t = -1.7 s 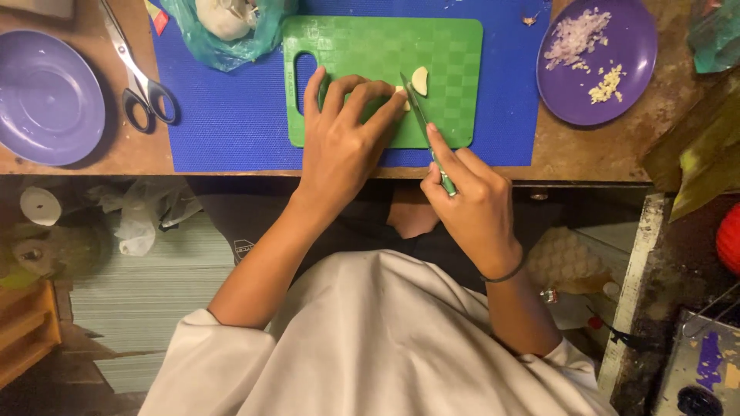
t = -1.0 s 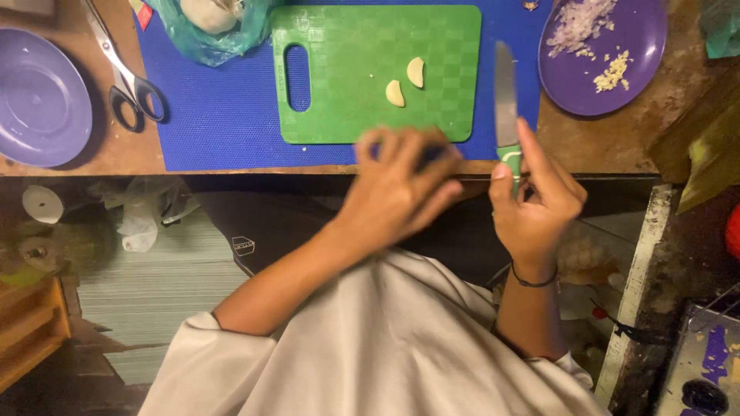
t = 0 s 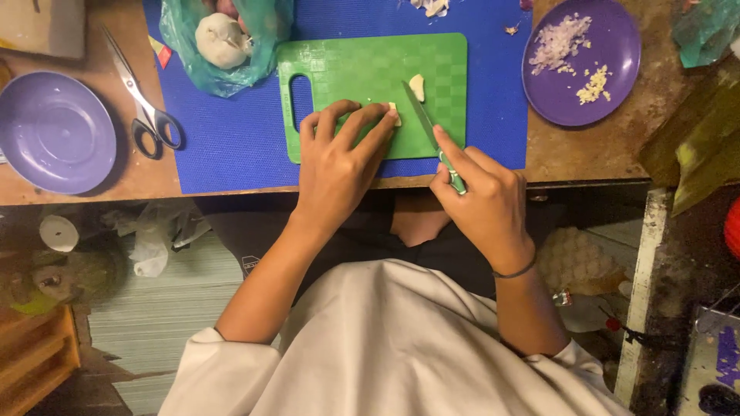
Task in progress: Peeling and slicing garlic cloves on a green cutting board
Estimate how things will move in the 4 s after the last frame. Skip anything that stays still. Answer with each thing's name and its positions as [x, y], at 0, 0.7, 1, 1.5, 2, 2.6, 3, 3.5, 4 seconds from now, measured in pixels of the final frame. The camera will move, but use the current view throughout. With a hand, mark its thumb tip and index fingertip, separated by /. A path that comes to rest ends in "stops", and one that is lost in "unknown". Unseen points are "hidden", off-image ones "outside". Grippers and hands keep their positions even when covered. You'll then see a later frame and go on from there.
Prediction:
small knife with green handle: [434, 139] [412, 142] [411, 144] [411, 144] [412, 147] [407, 135] [416, 144] [410, 144] [410, 147]
right hand: [447, 165]/[432, 130] [424, 172]/[411, 138] [422, 173]/[410, 140] [422, 174]/[408, 140] [424, 175]/[408, 142] [419, 166]/[401, 133] [429, 174]/[412, 141] stops

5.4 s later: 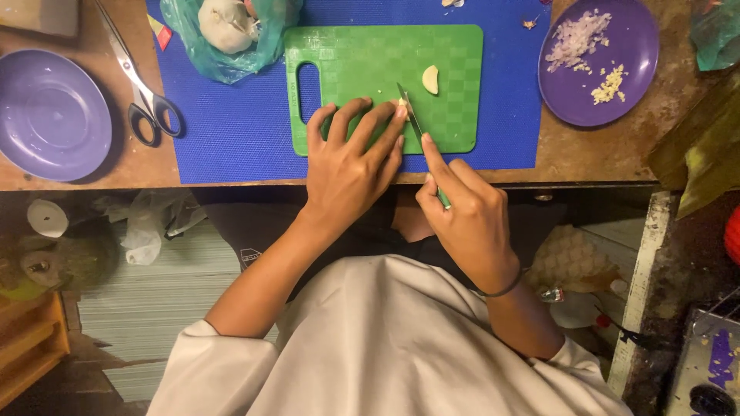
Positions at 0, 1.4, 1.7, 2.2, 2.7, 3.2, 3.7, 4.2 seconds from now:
small knife with green handle: [423, 144] [429, 145] [424, 143] [426, 148] [414, 126] [423, 147] stops
right hand: [434, 176]/[421, 141] [439, 177]/[424, 143] [436, 175]/[420, 140] [436, 181]/[423, 145] [426, 160]/[411, 127] [437, 178]/[419, 145] stops

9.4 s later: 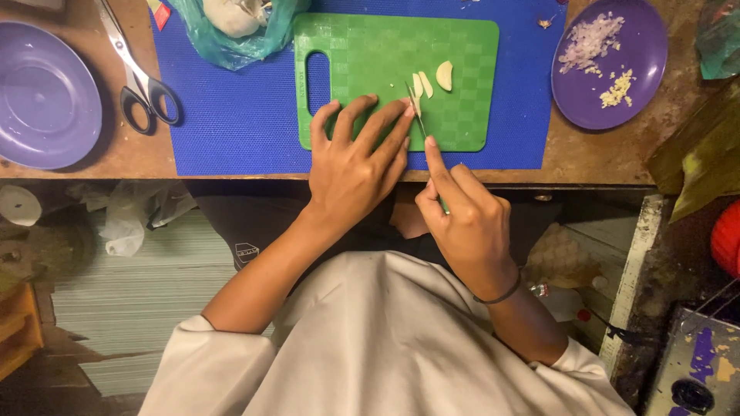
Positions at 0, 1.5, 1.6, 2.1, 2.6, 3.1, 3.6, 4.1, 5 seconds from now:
small knife with green handle: [428, 144] [421, 124] [420, 124] [440, 134] [460, 145] [410, 131] [396, 129] [397, 125] [392, 141]
peeled garlic clove half: [417, 97] [416, 92] [417, 92] [423, 93] [427, 97] [395, 91] [377, 97] [374, 97] [377, 79]
left hand: [403, 134]/[414, 111] [402, 131]/[411, 111] [402, 132]/[412, 111] [406, 133]/[414, 111] [422, 146]/[429, 120] [396, 136]/[399, 112] [362, 134]/[374, 107] [357, 151]/[375, 112] [366, 143]/[377, 94]
right hand: [439, 178]/[425, 143] [430, 161]/[414, 125] [431, 162]/[415, 126] [448, 169]/[439, 133] [466, 178]/[457, 143] [416, 162]/[406, 126] [420, 156]/[395, 129] [417, 154]/[387, 129] [415, 165]/[386, 145]

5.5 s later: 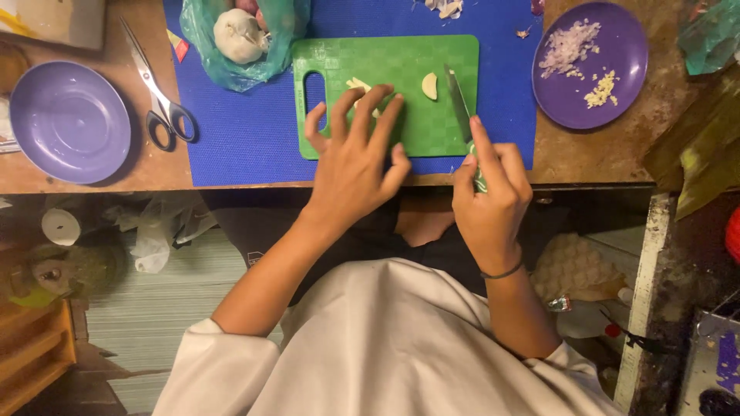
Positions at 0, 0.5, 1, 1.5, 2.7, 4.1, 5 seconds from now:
small knife with green handle: [466, 129] [439, 141] [455, 144] [440, 148] [459, 140] [449, 157] [444, 139]
peeled garlic clove half: [429, 86] [412, 84] [401, 96] [415, 98] [422, 100] [423, 104] [429, 105]
left hand: [395, 145]/[400, 100] [414, 147]/[420, 88] [406, 140]/[405, 93] [412, 150]/[410, 102] [400, 142]/[416, 103] [404, 157]/[424, 101] [402, 155]/[427, 110]
right hand: [477, 156]/[475, 120] [444, 163]/[440, 126] [464, 164]/[456, 129] [448, 168]/[442, 132] [458, 168]/[459, 130] [450, 185]/[450, 149] [448, 171]/[438, 135]

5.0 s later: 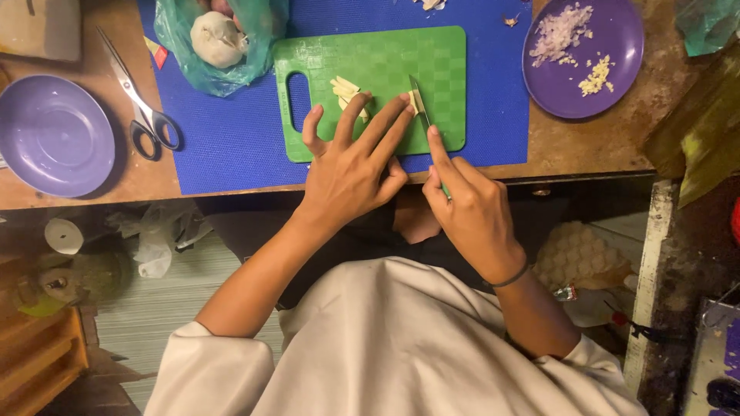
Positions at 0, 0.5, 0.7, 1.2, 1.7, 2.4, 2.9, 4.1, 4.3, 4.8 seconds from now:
small knife with green handle: [430, 136] [423, 137] [419, 140] [419, 138] [420, 142] [421, 141] [423, 131] [414, 124] [415, 129] [425, 142]
right hand: [436, 169]/[424, 133] [431, 170]/[419, 134] [427, 172]/[415, 137] [429, 172]/[414, 137] [430, 177]/[415, 142] [431, 175]/[414, 140] [432, 165]/[419, 130] [423, 158]/[407, 124] [425, 162]/[409, 129] [436, 172]/[421, 138]

